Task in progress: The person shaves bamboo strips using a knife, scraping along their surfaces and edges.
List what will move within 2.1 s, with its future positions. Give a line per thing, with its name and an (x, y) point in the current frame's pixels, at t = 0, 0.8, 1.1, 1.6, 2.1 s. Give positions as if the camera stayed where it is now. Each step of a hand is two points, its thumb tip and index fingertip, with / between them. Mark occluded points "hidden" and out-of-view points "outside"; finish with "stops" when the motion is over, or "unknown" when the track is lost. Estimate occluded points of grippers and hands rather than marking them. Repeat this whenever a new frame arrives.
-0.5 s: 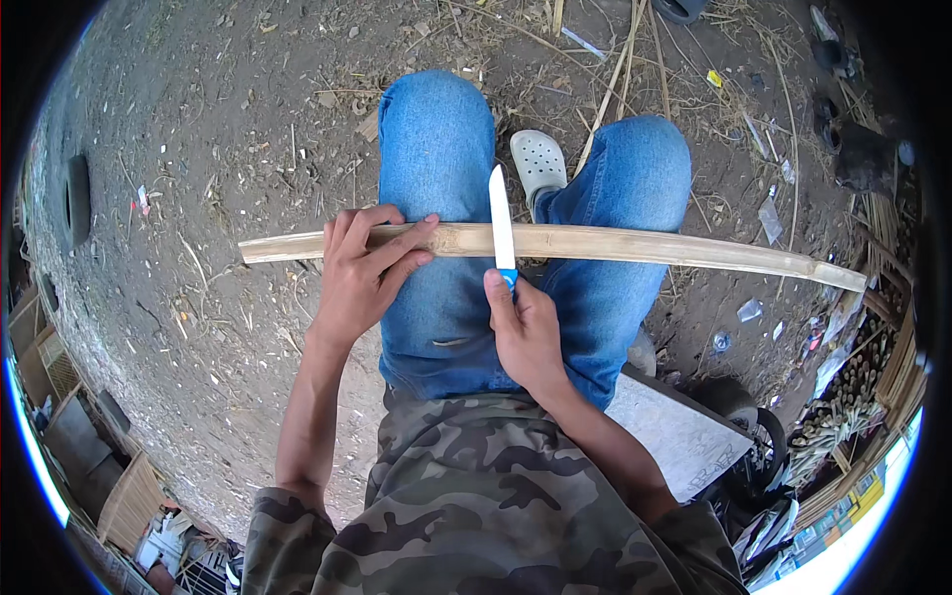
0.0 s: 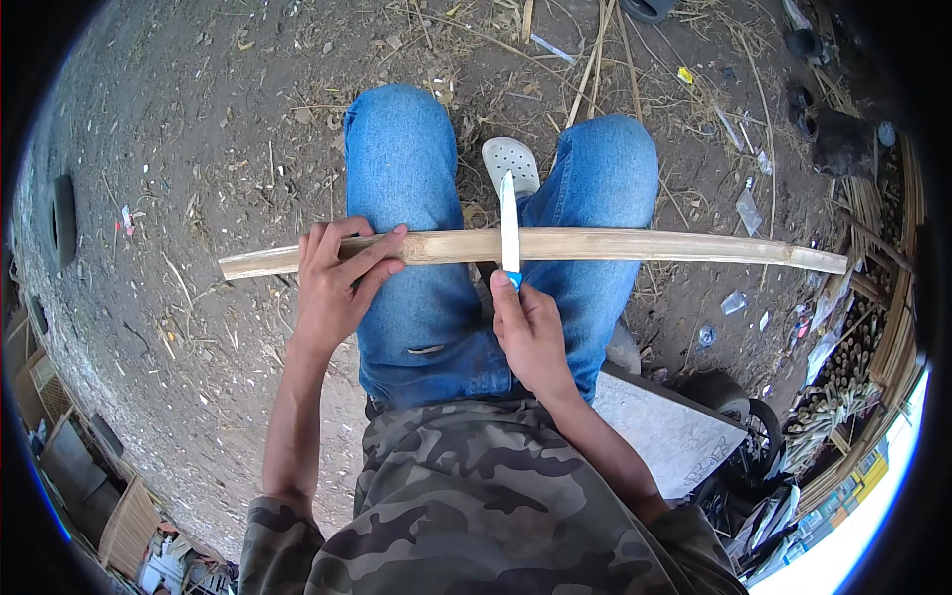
long flat bamboo strip: (538, 244) (524, 247) (519, 246) (517, 246) (510, 229)
knife with blue handle: (510, 248) (398, 273) (409, 265) (436, 264) (454, 256)
left hand: (398, 271)/(403, 234) (326, 293)/(323, 255) (357, 286)/(352, 246) (347, 291)/(344, 251) (283, 296)/(269, 260)
right hand: (495, 274)/(496, 321) (393, 300)/(416, 332) (402, 289)/(426, 331) (431, 287)/(451, 331) (440, 281)/(451, 321)

